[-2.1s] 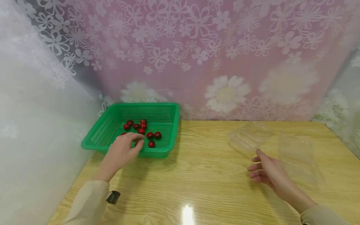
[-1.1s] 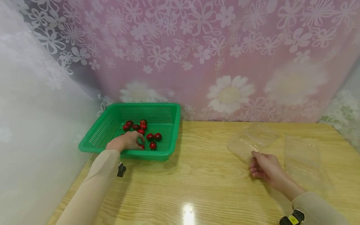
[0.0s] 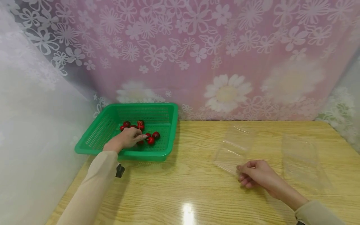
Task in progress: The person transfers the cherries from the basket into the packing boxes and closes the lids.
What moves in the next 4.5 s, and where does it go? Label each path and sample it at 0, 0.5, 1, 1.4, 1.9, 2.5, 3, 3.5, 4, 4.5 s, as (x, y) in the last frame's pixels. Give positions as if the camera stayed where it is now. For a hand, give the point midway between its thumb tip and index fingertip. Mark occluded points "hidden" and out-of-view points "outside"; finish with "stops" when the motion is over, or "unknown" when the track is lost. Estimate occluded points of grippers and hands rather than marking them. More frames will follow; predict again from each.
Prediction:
clear plastic clamshell box: (233, 151) (227, 150) (224, 150) (224, 150) (224, 150) (222, 150) (220, 151) (218, 151) stops
pair of red cherries: (146, 142) (142, 143) (140, 143) (141, 141) (140, 139) (146, 136) (157, 130) (169, 134) (187, 141) (204, 149)
left hand: (148, 140) (147, 138) (144, 136) (142, 133) (142, 132) (147, 128) (155, 122) (168, 124) (186, 132) (204, 141)
right hand: (242, 170) (239, 170) (240, 169) (238, 170) (238, 171) (237, 171) (234, 171) (232, 171) stops

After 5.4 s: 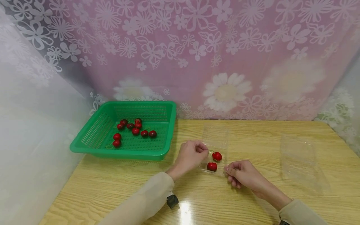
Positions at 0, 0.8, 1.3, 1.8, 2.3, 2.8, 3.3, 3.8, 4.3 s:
left hand: (212, 152) (210, 157) (210, 157) (212, 151) (176, 106) (150, 109) (141, 119) stops

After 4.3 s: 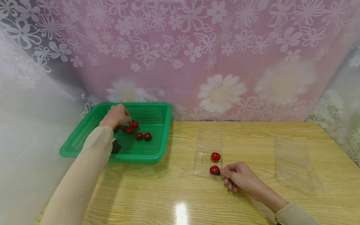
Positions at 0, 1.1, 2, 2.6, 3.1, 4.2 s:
pair of red cherries: (133, 128) (136, 120) (144, 122) (149, 127) (152, 130) (164, 134)
left hand: (135, 120) (138, 112) (146, 113) (150, 119) (153, 121) (164, 124)

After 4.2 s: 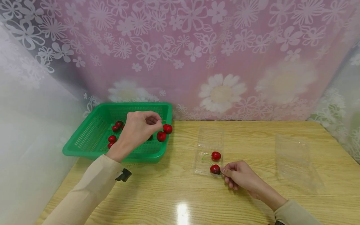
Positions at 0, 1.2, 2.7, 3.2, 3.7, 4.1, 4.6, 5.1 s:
pair of red cherries: (164, 133) (178, 140) (200, 150) (204, 154) (210, 159) (208, 157) (207, 156) (205, 157)
left hand: (165, 123) (178, 131) (202, 144) (206, 150) (212, 160) (213, 169) (213, 168) (211, 164)

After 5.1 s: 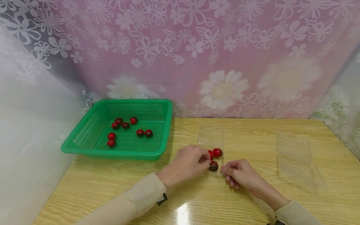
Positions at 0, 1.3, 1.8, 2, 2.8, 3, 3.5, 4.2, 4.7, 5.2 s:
left hand: (212, 162) (180, 117) (165, 112) (159, 116) (156, 128) (155, 131) (141, 126) (143, 134) stops

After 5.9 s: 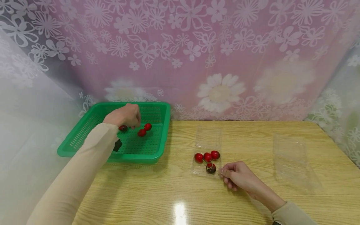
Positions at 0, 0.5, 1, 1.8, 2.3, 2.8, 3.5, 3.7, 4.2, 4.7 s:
pair of red cherries: (145, 130) (149, 126) (150, 128) (152, 129) (158, 129) (170, 133) (191, 153) (194, 156) (199, 159) (203, 164)
left hand: (144, 126) (149, 123) (150, 124) (148, 126) (152, 129) (162, 136) (184, 151) (187, 154) (196, 159) (202, 166)

